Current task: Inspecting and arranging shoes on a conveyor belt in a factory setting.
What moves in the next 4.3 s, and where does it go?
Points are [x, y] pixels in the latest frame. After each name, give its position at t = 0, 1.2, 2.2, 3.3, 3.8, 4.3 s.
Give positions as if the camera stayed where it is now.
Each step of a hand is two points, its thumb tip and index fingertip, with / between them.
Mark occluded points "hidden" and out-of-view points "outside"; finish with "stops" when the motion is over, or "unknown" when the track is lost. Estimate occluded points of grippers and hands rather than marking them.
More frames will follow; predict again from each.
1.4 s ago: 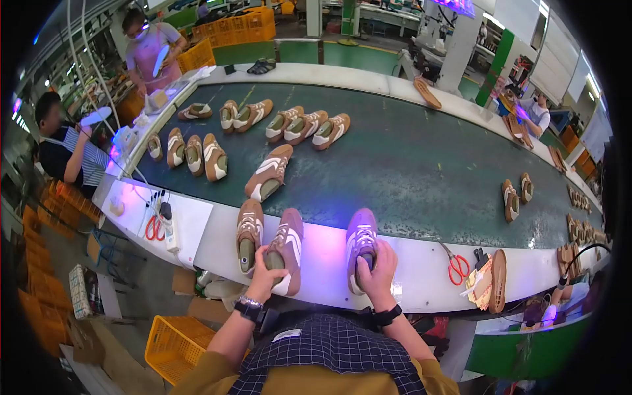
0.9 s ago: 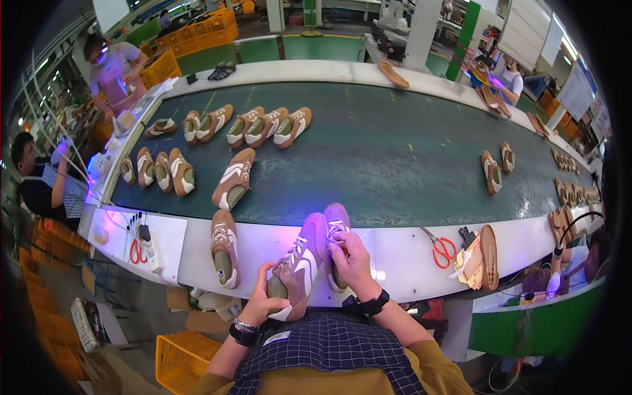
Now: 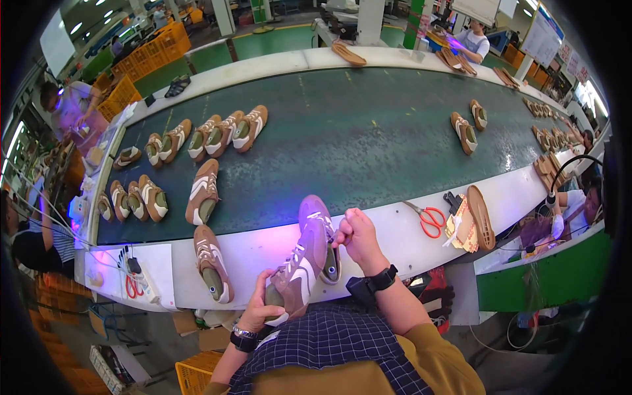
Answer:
brown sneaker with white stripes: [297, 271] [250, 258] stops
brown sneaker with white stripes: [323, 235] [323, 235] [319, 240] [281, 253] [281, 253] [277, 248]
left hand: [284, 311]/[272, 269] [242, 285]/[221, 270] [230, 281]/[207, 271] [233, 288]/[207, 275] [246, 281]/[220, 265] [284, 281]/[268, 254]
right hand: [348, 211]/[347, 220] [345, 244]/[353, 233] [316, 266]/[334, 253] [351, 256]/[352, 249] [358, 250]/[361, 247] [346, 250]/[349, 249]

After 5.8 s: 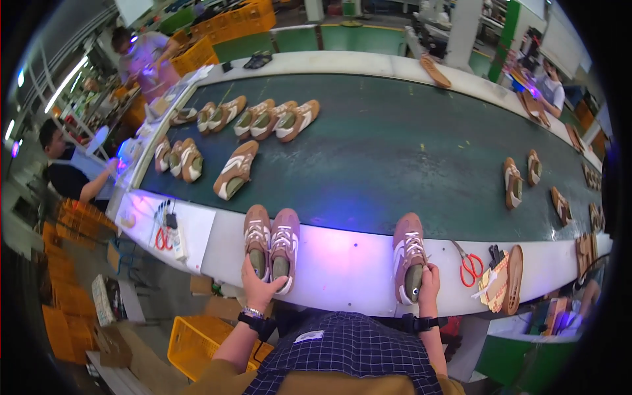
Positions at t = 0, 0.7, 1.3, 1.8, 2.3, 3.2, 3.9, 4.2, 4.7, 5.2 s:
brown sneaker with white stripes: [257, 241] [318, 175] [322, 171] [326, 161] stops
brown sneaker with white stripes: [284, 248] [351, 188] [355, 180] [356, 170] stops
left hand: [284, 278]/[249, 255] [330, 207]/[311, 181] [313, 190]/[300, 166] [327, 224]/[319, 210] [337, 225]/[328, 226] stops

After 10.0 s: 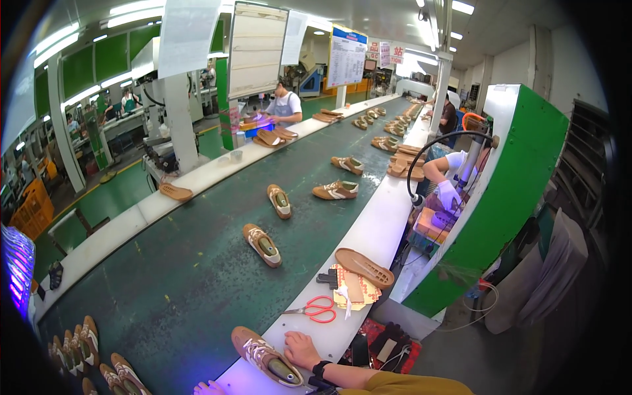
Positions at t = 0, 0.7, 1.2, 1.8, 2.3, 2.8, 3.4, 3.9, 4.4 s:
left hand: [208, 382]/[206, 388] [211, 380]/[206, 384] [211, 381]/[205, 385] [210, 381]/[205, 385] [211, 381]/[207, 385] [210, 380]/[206, 384] [205, 384]/[200, 389] [195, 380]/[189, 379] [193, 377]/[188, 375]
right hand: [287, 349]/[288, 342] [325, 362]/[264, 339] unknown

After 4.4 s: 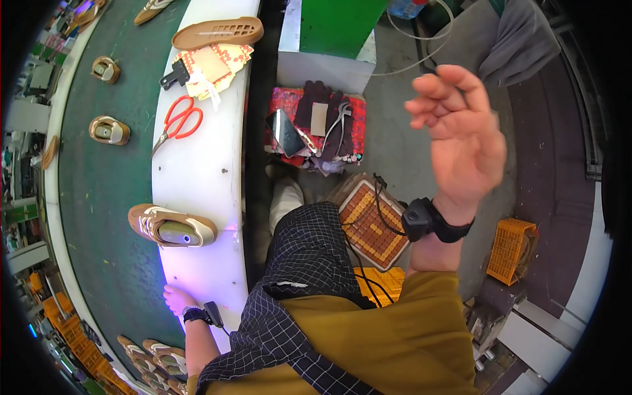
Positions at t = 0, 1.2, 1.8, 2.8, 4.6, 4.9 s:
black cable: [380, 217] [338, 263] [358, 246] [364, 150] [374, 242] [377, 228]
left hand: [171, 289]/[169, 290] [166, 285]/[164, 287] [172, 296]/[165, 298] [270, 338]/[260, 333] [383, 239]/[384, 222] [400, 228]/[414, 220]
right hand: [494, 112]/[442, 68] [345, 284]/[350, 278] [388, 247]/[390, 244] [406, 148]/[409, 150] [151, 107]/[151, 113] [143, 113]/[144, 119]

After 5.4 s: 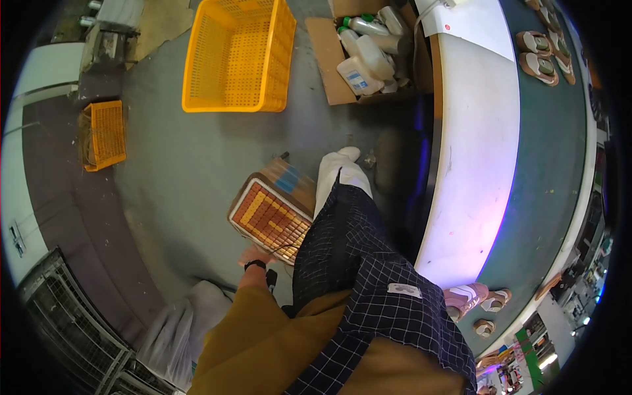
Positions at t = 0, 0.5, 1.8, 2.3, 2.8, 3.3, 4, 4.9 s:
black cable: [284, 249] hidden [494, 347] [516, 345] outside [471, 376] [455, 366] [464, 315]
left hand: [275, 261]/[252, 246] [284, 256]/[288, 261] [166, 70]/[179, 59] [501, 180]/[508, 186] [503, 309]/[505, 304] [478, 315]/[493, 293] [457, 326]/[467, 314] [498, 337]/[481, 328]
right hand: [455, 338]/[457, 333] [476, 333]/[478, 327] [454, 356]/[452, 359] [489, 371]/[492, 368] outside outside outside/[419, 394] [390, 313]/[388, 304]

